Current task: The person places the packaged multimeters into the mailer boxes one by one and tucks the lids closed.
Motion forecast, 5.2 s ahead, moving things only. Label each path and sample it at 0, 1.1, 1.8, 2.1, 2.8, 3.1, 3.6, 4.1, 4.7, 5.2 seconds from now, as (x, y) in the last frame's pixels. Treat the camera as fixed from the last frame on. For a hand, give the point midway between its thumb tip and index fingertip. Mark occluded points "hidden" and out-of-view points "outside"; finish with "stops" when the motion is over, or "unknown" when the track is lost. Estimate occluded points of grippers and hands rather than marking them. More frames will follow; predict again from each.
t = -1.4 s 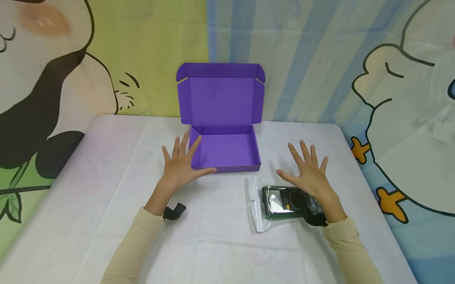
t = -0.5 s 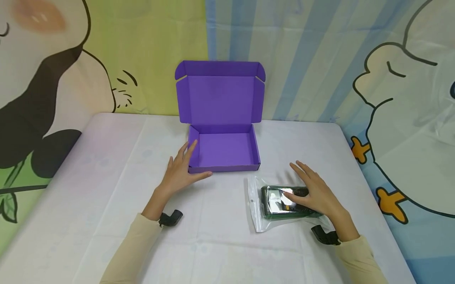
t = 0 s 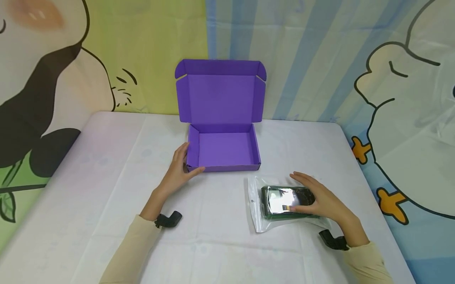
green multimeter in clear plastic bag: (286, 203) (285, 203) (278, 189) (275, 179) (264, 161) (260, 157) (252, 153) (245, 151) (237, 150) (232, 150)
right hand: (291, 194) (290, 207) (284, 193) (282, 183) (270, 166) (266, 162) (258, 158) (250, 154) (242, 152) (236, 150)

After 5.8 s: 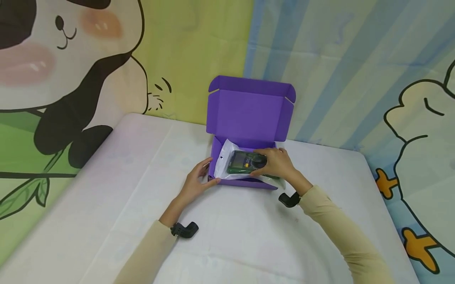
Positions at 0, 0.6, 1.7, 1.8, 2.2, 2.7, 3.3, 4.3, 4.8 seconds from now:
left hand: (213, 170) (214, 170) (214, 170) (214, 170) (214, 170) (214, 170) (210, 166) (205, 126) (208, 107)
right hand: (251, 164) (247, 163) (243, 165) (243, 165) (243, 164) (243, 164) (245, 158) (285, 131) (289, 118)

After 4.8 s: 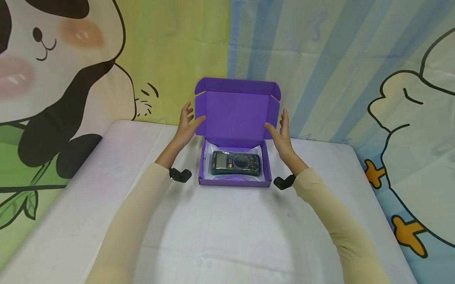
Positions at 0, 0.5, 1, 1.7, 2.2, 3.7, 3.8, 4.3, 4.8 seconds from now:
purple cardboard mailer box: (236, 136) (237, 135) (237, 136) (237, 136) (237, 137) (237, 142) (237, 143) (237, 146) (237, 148)
left hand: (194, 109) (203, 103) (207, 106) (208, 109) (206, 113) (199, 119) (198, 119) (198, 121) (197, 125)
right hand: (274, 116) (273, 109) (267, 111) (267, 116) (271, 119) (275, 130) (275, 131) (278, 133) (280, 132)

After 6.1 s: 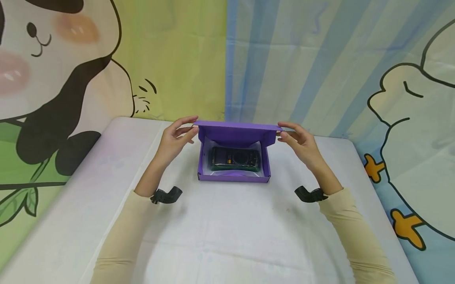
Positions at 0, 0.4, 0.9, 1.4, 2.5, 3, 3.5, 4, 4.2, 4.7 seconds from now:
purple cardboard mailer box: (235, 150) (235, 153) (235, 155) (235, 157) stops
left hand: (194, 124) (194, 130) (194, 136) (194, 143) (195, 162) (195, 170) (196, 177) (196, 181) stops
right hand: (280, 130) (279, 136) (278, 142) (278, 150) (276, 168) (274, 174) (273, 180) (272, 183) stops

